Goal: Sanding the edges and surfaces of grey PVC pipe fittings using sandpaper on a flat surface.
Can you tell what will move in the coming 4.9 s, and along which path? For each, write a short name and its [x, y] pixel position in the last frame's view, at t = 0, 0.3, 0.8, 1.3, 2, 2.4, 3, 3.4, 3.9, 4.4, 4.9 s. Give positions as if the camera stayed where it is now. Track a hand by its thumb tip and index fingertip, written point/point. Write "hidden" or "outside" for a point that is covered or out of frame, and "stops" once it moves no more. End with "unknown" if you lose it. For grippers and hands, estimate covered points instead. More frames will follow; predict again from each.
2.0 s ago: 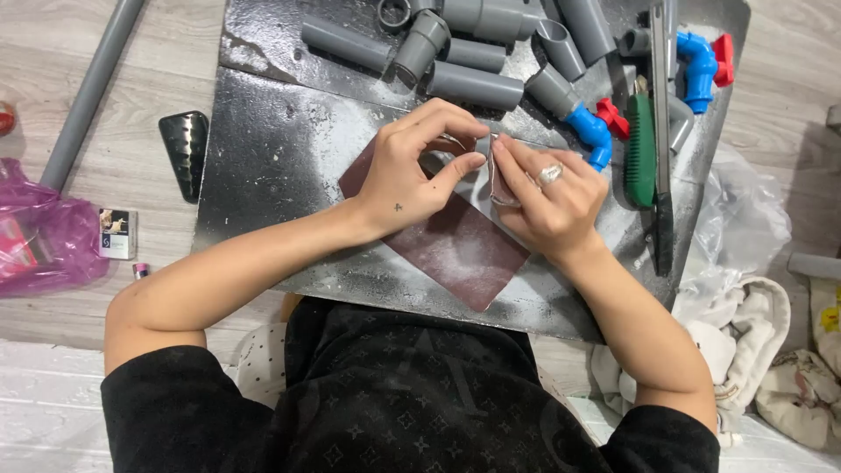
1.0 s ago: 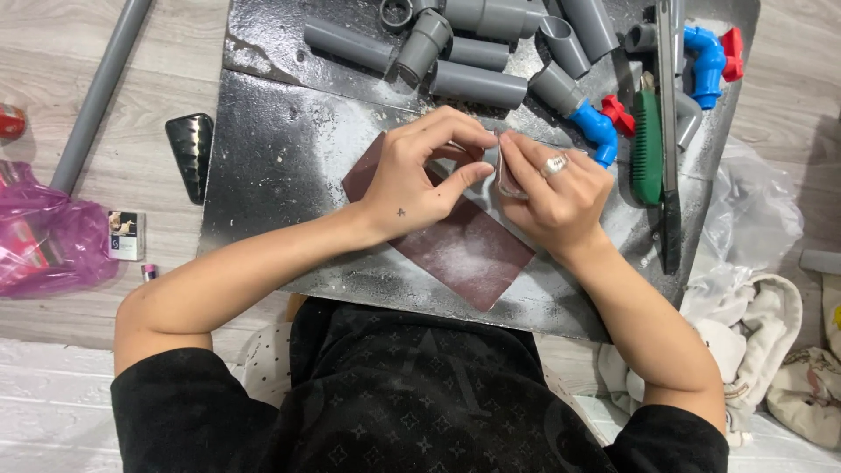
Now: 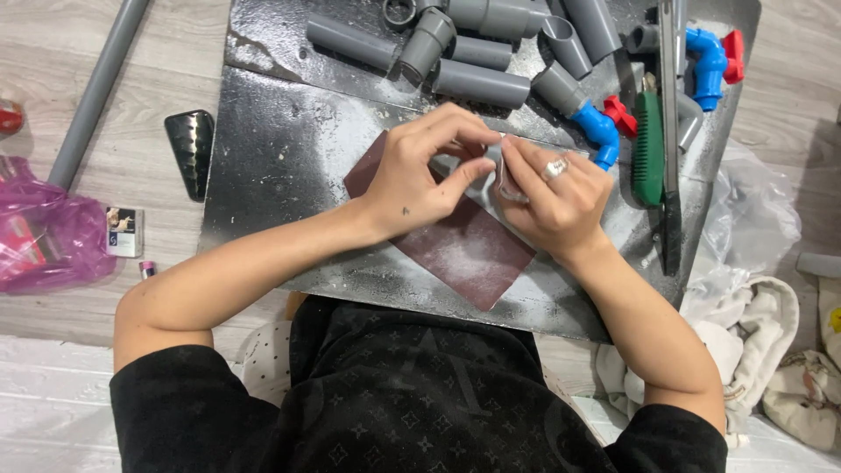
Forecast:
small grey PVC ring: [493, 152] [486, 141] [485, 138] [492, 142] [483, 136] [487, 146] [491, 151] [492, 161] [484, 143] [494, 167] [488, 151]
left hand: [493, 154]/[499, 136] [485, 145]/[493, 123] [486, 146]/[489, 124] [490, 143]/[501, 126] [483, 138]/[487, 120] [486, 148]/[489, 134] [490, 154]/[496, 136] [490, 163]/[496, 146] [484, 148]/[487, 129] [497, 171]/[499, 153] [488, 154]/[491, 136]

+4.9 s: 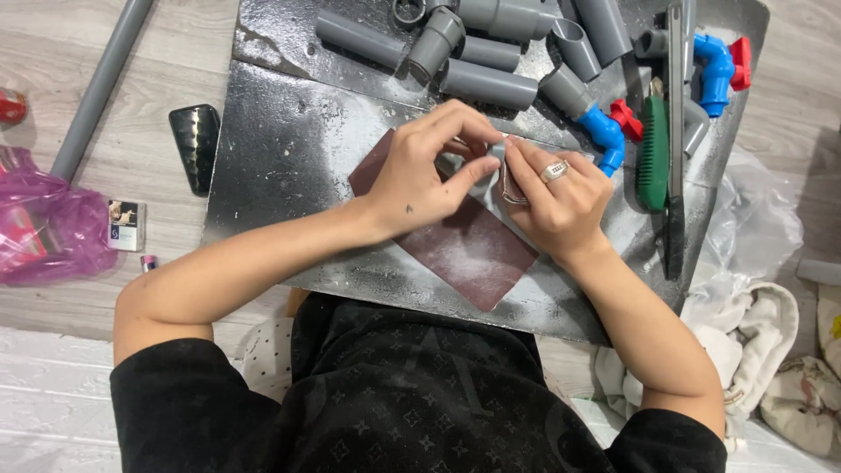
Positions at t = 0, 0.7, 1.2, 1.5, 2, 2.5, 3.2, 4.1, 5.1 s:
small grey PVC ring: [497, 151] [500, 164] [497, 157] [501, 165] [493, 148] [501, 167] stops
left hand: [496, 155]/[500, 136] [500, 167]/[503, 148] [495, 158]/[500, 144] [502, 170]/[505, 152] [492, 150]/[495, 136] [500, 169]/[504, 151] [506, 171]/[508, 154] stops

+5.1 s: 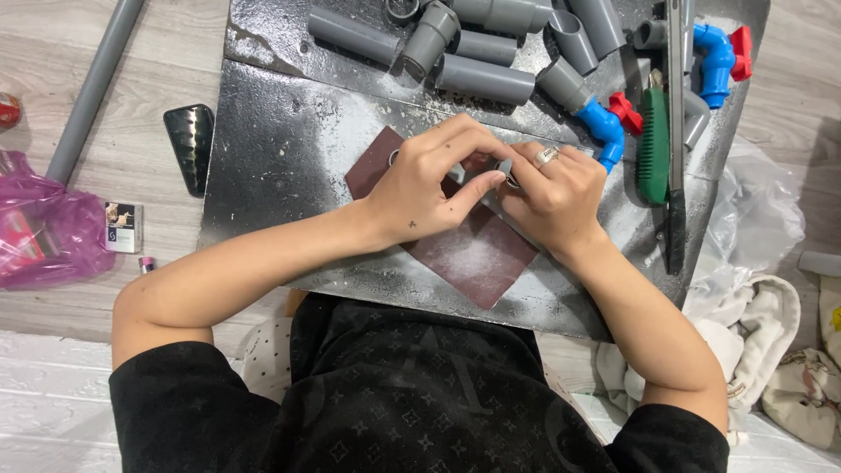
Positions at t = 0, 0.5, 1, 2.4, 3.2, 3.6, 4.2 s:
small grey PVC ring: [503, 167] [501, 158] [503, 166] [501, 191] [503, 165] stops
left hand: [503, 168]/[511, 154] [500, 158]/[509, 145] [503, 168]/[509, 155] [511, 194]/[519, 186] [502, 166]/[513, 154] [506, 175]/[515, 163] [503, 174]/[517, 163]
right hand: [511, 161]/[502, 155] [500, 159]/[508, 168] [498, 157]/[506, 164] stops

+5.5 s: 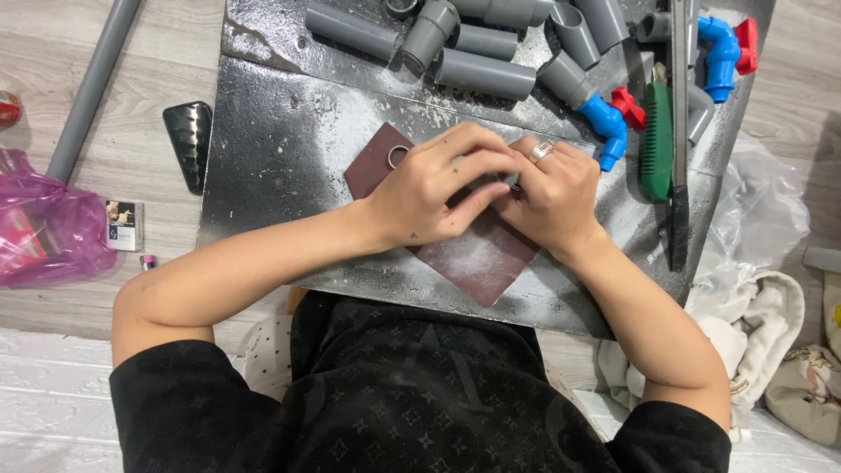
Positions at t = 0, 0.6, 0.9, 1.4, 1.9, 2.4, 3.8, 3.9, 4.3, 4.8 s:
small grey PVC ring: [507, 179] [511, 181] [516, 191] [516, 194] [517, 186] [509, 162] [508, 180] [511, 186] [501, 165] [515, 199]
left hand: [506, 182]/[520, 168] [510, 183]/[520, 169] [514, 192]/[524, 181] [517, 195]/[527, 183] [517, 183]/[532, 176] [508, 165]/[522, 151] [512, 184]/[517, 164] [517, 193]/[522, 174] [503, 167]/[511, 152] [518, 200]/[526, 186]
right hand: [494, 171]/[509, 162] [498, 166]/[514, 167] [491, 166]/[502, 157] [494, 165]/[506, 156] [489, 163]/[499, 149] [497, 156]/[522, 175] [486, 176]/[509, 158] [488, 165]/[505, 152] [489, 165]/[509, 156] [484, 176]/[503, 148]

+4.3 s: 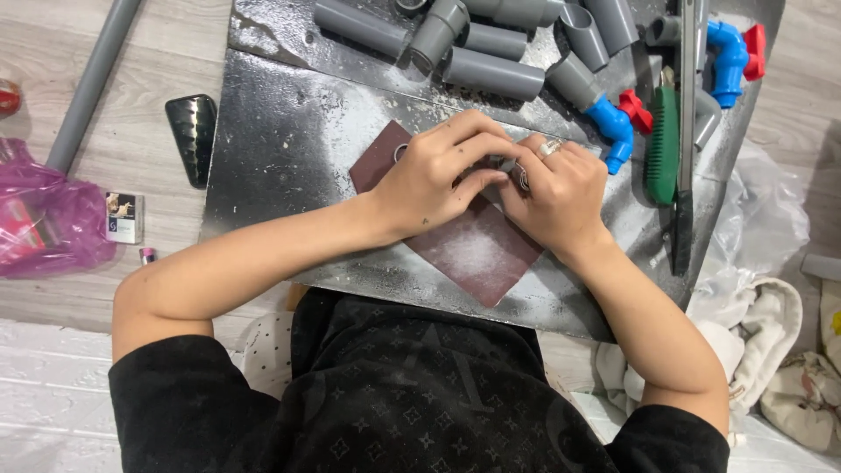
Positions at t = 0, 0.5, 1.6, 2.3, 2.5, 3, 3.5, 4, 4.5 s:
small grey PVC ring: [506, 166] [520, 199] [513, 167] [513, 165] [516, 167] [517, 170] [516, 182] [517, 185] [501, 214]
left hand: [508, 168]/[516, 152] [522, 201]/[531, 187] [515, 172]/[527, 156] [514, 172]/[526, 153] [515, 172]/[528, 158] [517, 174]/[530, 160] [521, 190]/[529, 171] [508, 201]/[525, 174] [516, 224]/[514, 201]
right hand: [494, 166]/[513, 156] [489, 176]/[508, 149] [504, 163]/[524, 164] [499, 162]/[512, 143] [500, 159]/[512, 109] [515, 165]/[531, 100] [503, 185]/[524, 78] [516, 181]/[548, 94] [496, 213]/[528, 118]

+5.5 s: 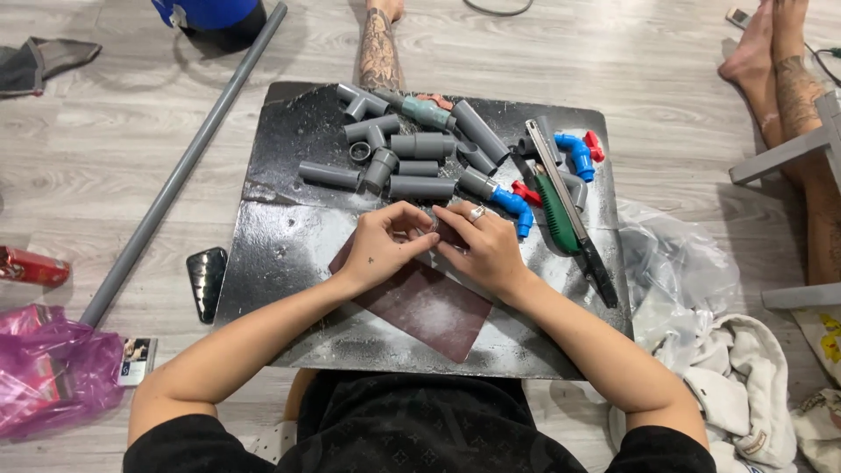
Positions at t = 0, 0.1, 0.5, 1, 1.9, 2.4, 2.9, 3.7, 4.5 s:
small grey PVC ring: [426, 231] [429, 220] [408, 234] [430, 191] [450, 185] [450, 183] [454, 186] [452, 196] [453, 194]
small folded sandpaper piece: [445, 234] [445, 232] [425, 240] hidden hidden hidden [466, 191] hidden hidden
left hand: [437, 239]/[430, 224] [434, 232]/[427, 216] [394, 239]/[411, 197] [420, 179]/[437, 180] [465, 194]/[455, 173] [466, 194]/[460, 173] [466, 199]/[458, 179] [464, 206]/[460, 193] [459, 200]/[464, 185]
right hand: [437, 240]/[434, 208] [436, 232]/[434, 210] [421, 229]/[421, 229] [440, 194]/[441, 186] [459, 188]/[455, 177] [453, 192]/[455, 170] [455, 199]/[459, 162] [454, 205]/[447, 160] [457, 202]/[457, 143]

